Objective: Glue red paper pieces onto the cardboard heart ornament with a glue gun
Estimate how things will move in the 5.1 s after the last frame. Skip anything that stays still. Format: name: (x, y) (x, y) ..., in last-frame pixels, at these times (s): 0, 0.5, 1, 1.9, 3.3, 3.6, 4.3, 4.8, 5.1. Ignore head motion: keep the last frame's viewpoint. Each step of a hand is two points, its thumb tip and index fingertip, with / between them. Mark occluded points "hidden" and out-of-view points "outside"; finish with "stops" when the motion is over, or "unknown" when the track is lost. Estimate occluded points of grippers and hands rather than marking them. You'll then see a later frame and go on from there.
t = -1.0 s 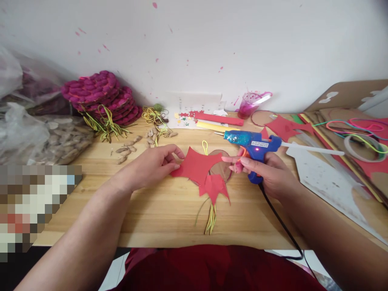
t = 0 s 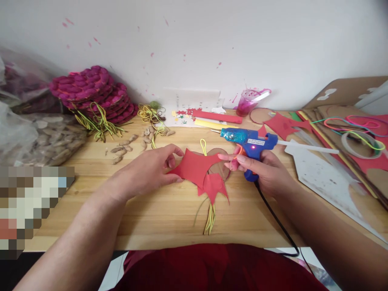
blue hot glue gun: (252, 143) (249, 143) (248, 144) (245, 146) (253, 142) (253, 144) (260, 141) (266, 139) (265, 132)
left hand: (179, 176)/(181, 158) (181, 172)/(183, 157) (181, 168)/(179, 155) (194, 170)/(193, 162) (184, 164)/(191, 146) (183, 167)/(191, 151) (176, 145)/(176, 149) (180, 146)/(182, 150) (184, 145)/(182, 148)
right hand: (237, 156)/(236, 160) (235, 156)/(234, 158) (234, 157)/(232, 157) (233, 157)/(232, 157) (237, 152)/(235, 155) (237, 154)/(235, 156) (240, 151)/(240, 152) (244, 148)/(246, 150) (241, 141)/(244, 144)

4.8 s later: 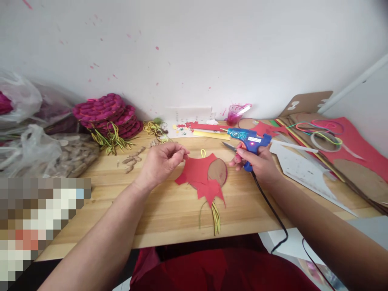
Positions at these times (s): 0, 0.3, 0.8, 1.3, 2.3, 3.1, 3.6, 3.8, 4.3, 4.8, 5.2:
blue hot glue gun: (250, 141) (248, 135) (238, 138) (234, 140) (233, 141) (228, 144) (223, 152) (222, 156) (225, 154) (229, 156) (221, 159)
large red paper cutout with curved edges: (196, 171) (196, 171) (196, 171) (196, 171) (196, 171) (189, 166) (172, 155) (173, 154) stops
left hand: (185, 151)/(187, 155) (189, 149)/(187, 153) (186, 154)/(187, 158) (193, 158)/(193, 162) (177, 146)/(181, 141) (184, 153)/(180, 155) (166, 146)/(170, 143) (166, 146)/(171, 140) (189, 170)/(186, 164) (182, 163)/(180, 158) (171, 152)/(166, 147)
right hand: (235, 149)/(237, 151) (232, 143)/(235, 145) (223, 144)/(225, 147) (220, 147)/(221, 152) (216, 150)/(219, 152) (213, 152)/(217, 155) (213, 160)/(223, 171) (218, 163)/(230, 173) (220, 161)/(236, 173) (224, 162)/(239, 175) (216, 166)/(234, 176)

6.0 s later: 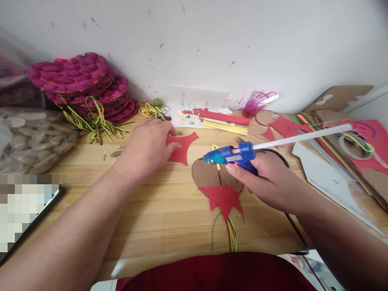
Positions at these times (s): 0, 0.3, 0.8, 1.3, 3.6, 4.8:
blue hot glue gun: (233, 155) (232, 156) (230, 155) (229, 155) (236, 181) hidden
left hand: (175, 142)/(173, 136) (184, 157)/(183, 155) (220, 211)/(220, 205) (226, 229)/(229, 203) (215, 214)/(224, 203) (217, 213)/(229, 195)
right hand: (228, 165)/(250, 178) (226, 166)/(250, 179) (224, 166)/(239, 178) (223, 166)/(242, 179) (232, 197)/(242, 204) unknown

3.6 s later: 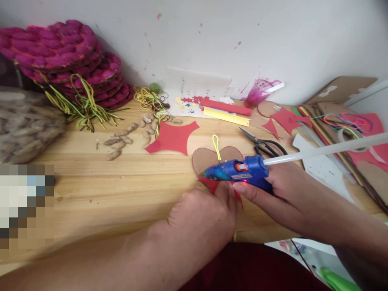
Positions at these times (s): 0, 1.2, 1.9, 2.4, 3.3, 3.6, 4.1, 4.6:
blue hot glue gun: (239, 171) hidden (236, 144) (243, 144) (248, 150) (240, 146) (269, 151) (286, 149)
cardboard heart ornament with yellow tassel: (218, 168) (217, 171) (219, 171) (219, 172) (219, 173) (219, 172) (225, 174) (225, 174)
left hand: (215, 204)/(224, 193) (218, 203)/(230, 185) (214, 203)/(229, 186) (211, 203)/(230, 184) (208, 203)/(227, 185) (208, 202)/(228, 185) (228, 193)/(230, 195) (169, 131)/(169, 121)

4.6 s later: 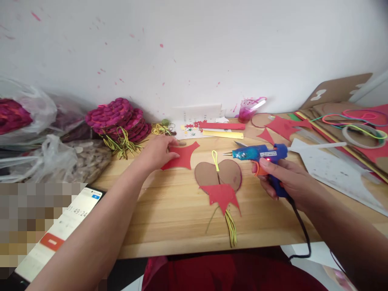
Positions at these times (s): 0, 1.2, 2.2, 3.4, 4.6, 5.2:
blue hot glue gun: (264, 156) (272, 153) (265, 154) (257, 158) stops
large red paper cutout with curved edges: (181, 157) (204, 174) (206, 179) (206, 175) stops
left hand: (176, 152)/(176, 145) (197, 164)/(194, 161) (201, 166)/(200, 166) (200, 164)/(199, 163) stops
right hand: (258, 157)/(262, 175) (264, 153)/(260, 163) (256, 159)/(254, 167) (248, 167)/(245, 177) (247, 166)/(241, 171) (246, 166)/(241, 171)

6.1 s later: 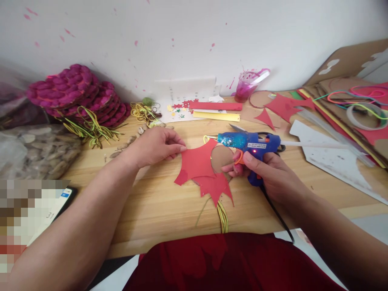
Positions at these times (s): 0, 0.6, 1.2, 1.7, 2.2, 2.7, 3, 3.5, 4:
large red paper cutout with curved edges: (196, 162) (196, 163) (194, 161) (195, 163) (195, 163) (194, 160) (194, 160) (195, 160) (190, 155)
left hand: (187, 149)/(184, 150) (188, 151)/(182, 152) (183, 153)/(176, 155) (186, 152)/(179, 154) (186, 152)/(180, 154) (185, 150)/(179, 151) (186, 149)/(181, 150) (181, 170)/(171, 175) (177, 166)/(168, 171)

